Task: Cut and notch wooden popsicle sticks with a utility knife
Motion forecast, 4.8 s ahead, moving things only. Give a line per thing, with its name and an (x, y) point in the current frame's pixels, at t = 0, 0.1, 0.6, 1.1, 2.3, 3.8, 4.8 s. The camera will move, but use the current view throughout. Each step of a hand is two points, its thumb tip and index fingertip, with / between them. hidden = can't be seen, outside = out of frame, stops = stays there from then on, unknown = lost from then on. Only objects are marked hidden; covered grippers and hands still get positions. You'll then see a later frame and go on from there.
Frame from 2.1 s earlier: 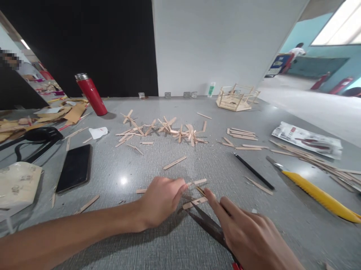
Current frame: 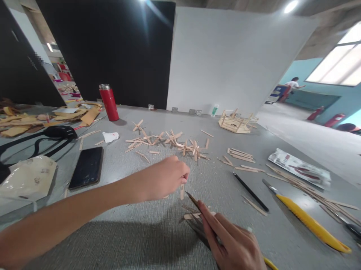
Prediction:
slim gold utility knife: (196, 202) (195, 202) (191, 200) (190, 198) (209, 201) (196, 202) (257, 214)
notched wooden popsicle stick: (183, 189) (183, 191) (183, 196) (183, 197) (200, 188) (189, 196) (224, 206)
left hand: (186, 179)/(180, 188) (185, 180)/(181, 190) (187, 182)/(182, 193) (188, 182)/(182, 194) (199, 177)/(189, 187) (197, 185)/(181, 193) (216, 174)/(221, 200)
right hand: (207, 221)/(199, 202) (207, 221)/(199, 201) (212, 228)/(199, 202) (209, 227)/(197, 201) (216, 218)/(210, 199) (217, 231)/(202, 204) (241, 221)/(232, 218)

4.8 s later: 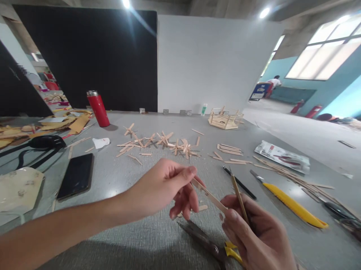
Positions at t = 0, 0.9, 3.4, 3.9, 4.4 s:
slim gold utility knife: (239, 199) (249, 201) hidden hidden (217, 208)
notched wooden popsicle stick: (209, 196) (218, 204) (241, 229) (240, 232) (245, 246)
left hand: (198, 165)/(204, 189) (212, 192)/(208, 212) (237, 228)/(221, 244) (240, 236)/(221, 247) (240, 239)/(214, 253)
right hand: (224, 207)/(219, 206) (236, 206)/(229, 211) unknown

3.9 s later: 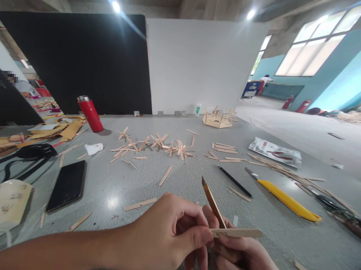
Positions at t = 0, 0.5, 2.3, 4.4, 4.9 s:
slim gold utility knife: hidden (209, 210) (228, 190) hidden hidden
notched wooden popsicle stick: (231, 233) (237, 246) (229, 213) (203, 182) (199, 174)
left hand: (230, 238)/(213, 251) (230, 241)/(206, 257) (219, 215)/(213, 238) (201, 192)/(200, 208) (199, 187)/(198, 197)

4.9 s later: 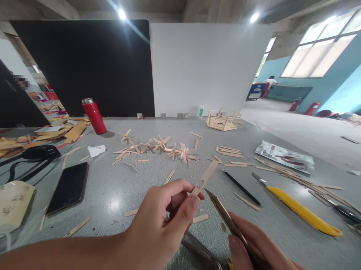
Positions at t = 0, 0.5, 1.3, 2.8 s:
slim gold utility knife: hidden (221, 213) (218, 205) hidden
notched wooden popsicle stick: (203, 181) (195, 175) (186, 171) (177, 158)
left hand: (203, 195)/(202, 205) (196, 184)/(196, 196) (184, 174)/(182, 188) (175, 166)/(175, 178)

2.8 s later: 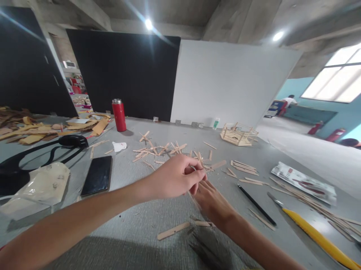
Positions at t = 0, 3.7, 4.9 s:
notched wooden popsicle stick: (210, 168) (233, 216) (229, 206)
left hand: (208, 175)/(206, 185) (257, 225)/(234, 223) (243, 207)/(234, 216)

